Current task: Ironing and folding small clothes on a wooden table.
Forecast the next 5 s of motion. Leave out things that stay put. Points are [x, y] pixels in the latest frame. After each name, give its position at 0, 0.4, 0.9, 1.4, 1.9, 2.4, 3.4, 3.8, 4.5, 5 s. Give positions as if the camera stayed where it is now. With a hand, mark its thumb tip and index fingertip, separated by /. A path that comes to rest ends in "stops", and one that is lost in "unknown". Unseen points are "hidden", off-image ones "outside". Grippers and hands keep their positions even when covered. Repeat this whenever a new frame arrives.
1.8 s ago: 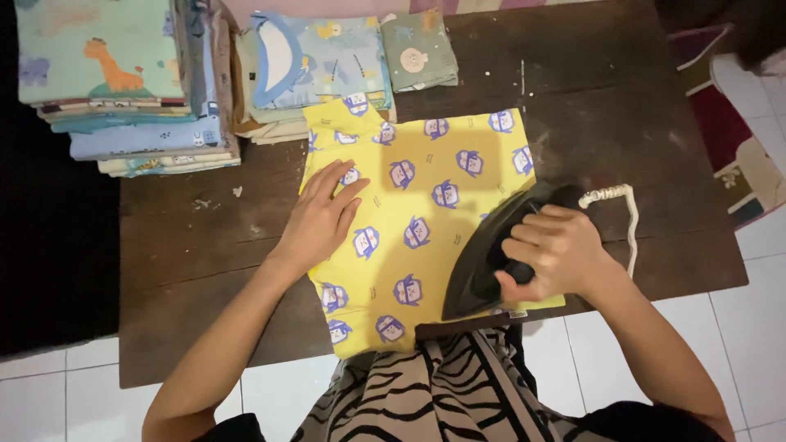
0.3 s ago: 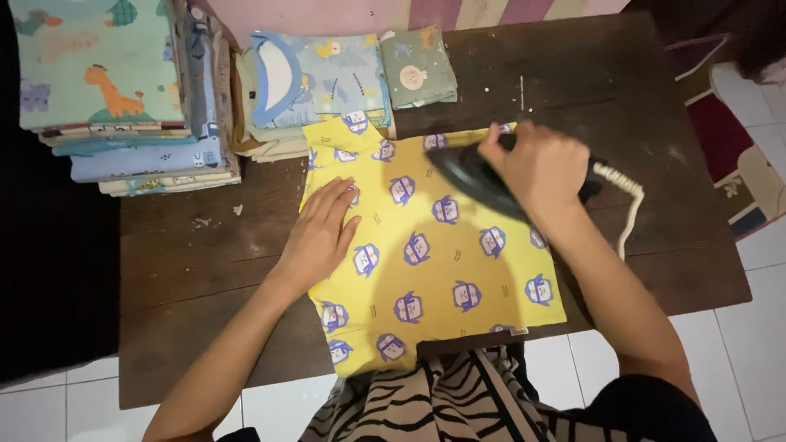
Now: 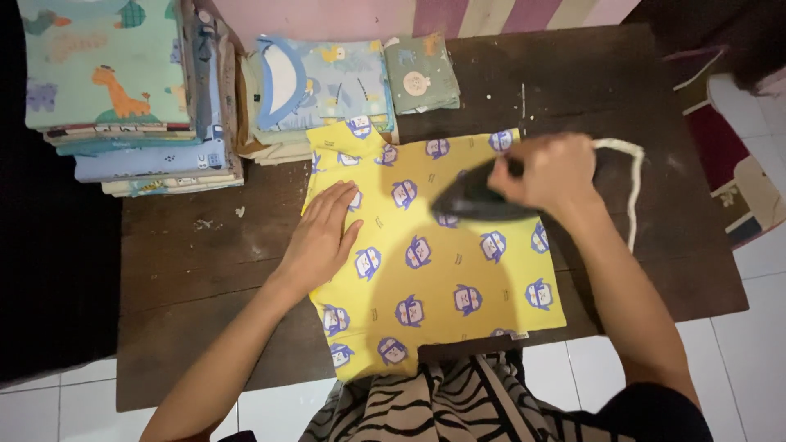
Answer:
black clothes iron: [506, 192] [470, 240] [447, 174] [391, 199] [404, 224] [442, 240] [535, 199] [506, 223] [455, 187] [435, 240]
left hand: [358, 222]/[356, 190] [356, 220]/[347, 182] [334, 208]/[297, 169] [307, 207]/[266, 165] [311, 209]/[319, 174] [313, 207]/[325, 183] [314, 207]/[331, 194] stops
right hand: [501, 160]/[520, 166] [453, 265]/[477, 249] [428, 136]/[458, 147] [344, 182]/[395, 173] [354, 205]/[408, 196] [406, 226]/[448, 210] [516, 152]/[566, 163] [494, 208]/[537, 205] [426, 161]/[467, 155] [396, 239]/[438, 228]

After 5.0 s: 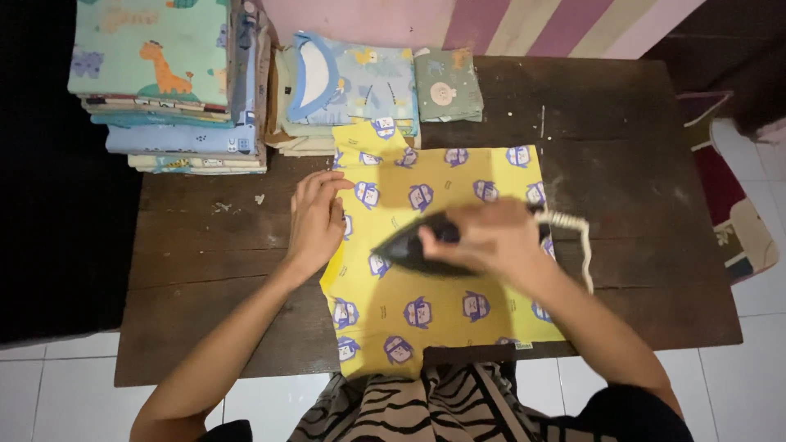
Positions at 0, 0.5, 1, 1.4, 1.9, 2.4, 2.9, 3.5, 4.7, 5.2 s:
black clothes iron: [457, 242] [452, 243] [418, 200] [422, 199] [461, 252] [449, 288] [492, 245] [522, 208] [496, 256] [519, 179]
left hand: [339, 202]/[352, 190] [336, 202]/[352, 184] [334, 201]/[335, 173] [333, 205]/[339, 182] [335, 209]/[344, 178] [370, 224]/[389, 201] stops
right hand: [420, 237]/[459, 231] [422, 233]/[454, 217] [376, 175]/[426, 178] [380, 168]/[431, 172] [427, 237]/[467, 233] [416, 308]/[444, 283] [466, 215]/[503, 218] [504, 168]/[551, 170] [472, 236]/[507, 223] [507, 140]/[533, 141]

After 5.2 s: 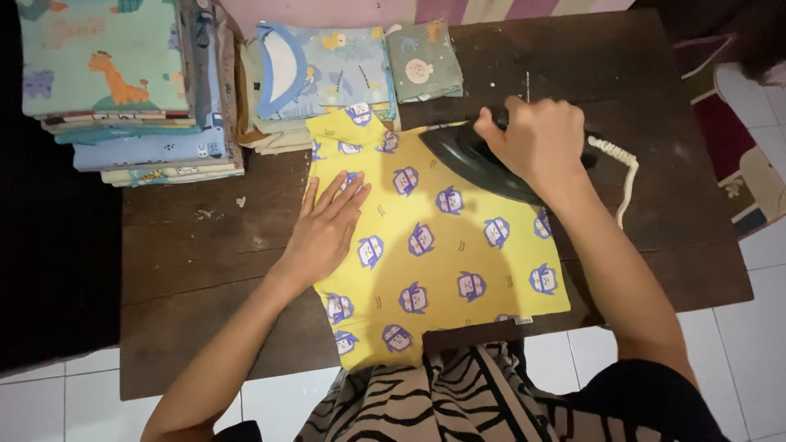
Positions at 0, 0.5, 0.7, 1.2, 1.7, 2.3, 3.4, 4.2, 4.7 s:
black clothes iron: [504, 157] [494, 222] [513, 256] [517, 254] [495, 157] [475, 219] [449, 169] [387, 192] [447, 250]
left hand: [358, 214]/[371, 187] [358, 214]/[372, 186] [358, 213]/[372, 186] [360, 212]/[373, 185] [358, 215]/[373, 188] [351, 215]/[369, 187] [346, 210]/[345, 166] [309, 196]/[297, 157] [360, 210]/[347, 178]
right hand: [487, 117]/[515, 115] [471, 209]/[511, 208] [497, 248]/[525, 248] [506, 242]/[531, 243] [481, 112]/[506, 125] [458, 199]/[484, 199] [434, 131]/[459, 143] [340, 154]/[391, 159] [422, 229]/[448, 220]

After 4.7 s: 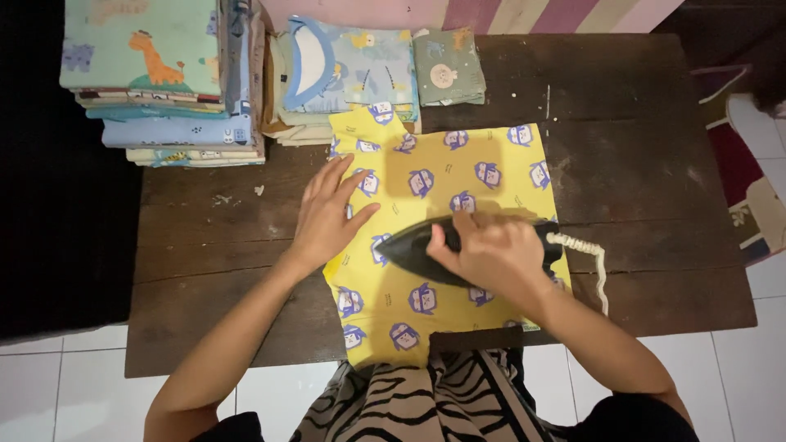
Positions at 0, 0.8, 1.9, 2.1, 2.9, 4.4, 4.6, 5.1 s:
black clothes iron: [462, 252] [474, 273] [589, 183] [607, 191] [629, 202] stops
yellow penguin-print baby shirt: [436, 235] [436, 235] [436, 235] [436, 235] [435, 231] [433, 206] stops
left hand: [376, 206]/[366, 174] [374, 203]/[367, 173] [370, 202]/[365, 171] [369, 202]/[364, 173] [340, 365]/[376, 342] [350, 277]/[312, 220] [352, 275]/[320, 222] [359, 126]/[335, 137]
right hand: [439, 230]/[466, 222] [454, 274]/[482, 270] [615, 124]/[631, 151] [631, 135]/[643, 164] [505, 311]/[521, 299] [542, 224]/[568, 197] [543, 226]/[569, 222] [503, 166]/[497, 142]

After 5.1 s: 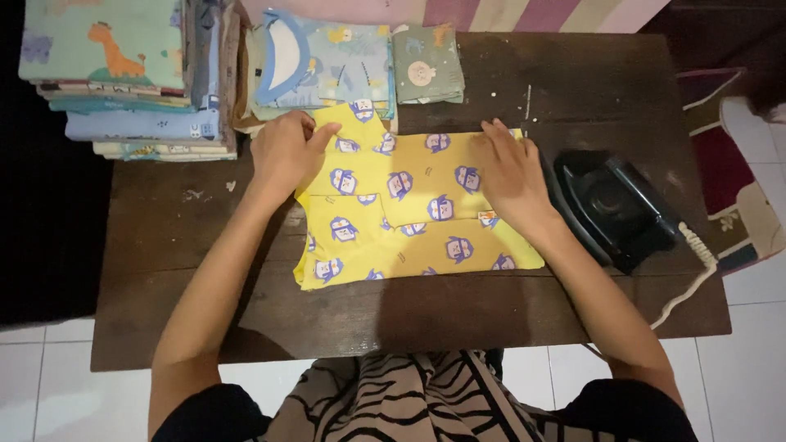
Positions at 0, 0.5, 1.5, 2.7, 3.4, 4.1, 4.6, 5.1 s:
yellow penguin-print baby shirt: [415, 205] [417, 217] [420, 231] [399, 230] [404, 228] [428, 201] [431, 210] [429, 212]
left hand: [337, 127]/[313, 138] [322, 149]/[314, 142] [339, 237]/[340, 238] [374, 231]/[382, 197] [375, 221]/[357, 184] [371, 211]/[369, 189] [396, 241]/[383, 215] [393, 265]/[374, 222]
right hand: [483, 170]/[476, 146] [505, 179]/[507, 170] [508, 215]/[536, 222] [410, 266]/[412, 206] [447, 204]/[457, 199] [398, 254]/[405, 233] [430, 211]/[440, 170] [384, 162]/[400, 150]

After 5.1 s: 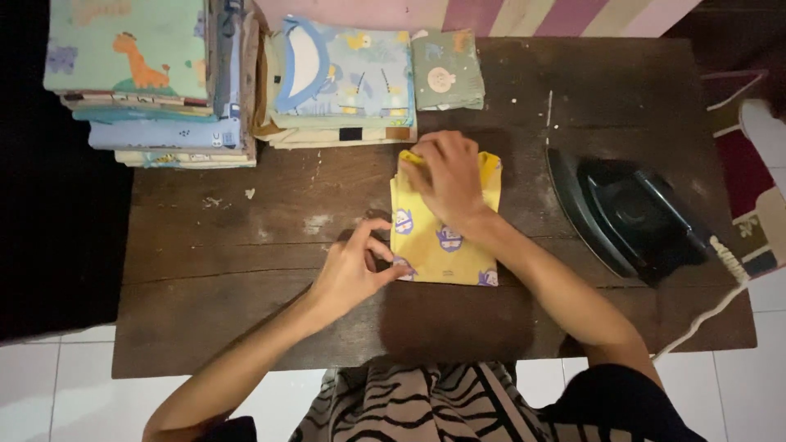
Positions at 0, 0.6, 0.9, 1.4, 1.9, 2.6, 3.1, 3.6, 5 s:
black clothes iron: [626, 215] [626, 215] [626, 215] [626, 215] [626, 215] [593, 184] [470, 218] [456, 207] [448, 208]
left hand: [407, 271]/[388, 227] [406, 287]/[383, 269] [403, 261]/[390, 250] [422, 272]/[407, 209] [451, 291]/[466, 229] [465, 324]/[490, 282] [420, 300]/[416, 278] [422, 298]/[414, 276] [417, 285]/[413, 277]
right hand: [399, 165]/[414, 154] [388, 164]/[389, 160] [433, 147]/[440, 121] [444, 251]/[479, 200] [624, 153]/[679, 158] [584, 146]/[633, 162] [435, 189]/[477, 180] [423, 174]/[465, 172] [415, 178]/[456, 164]

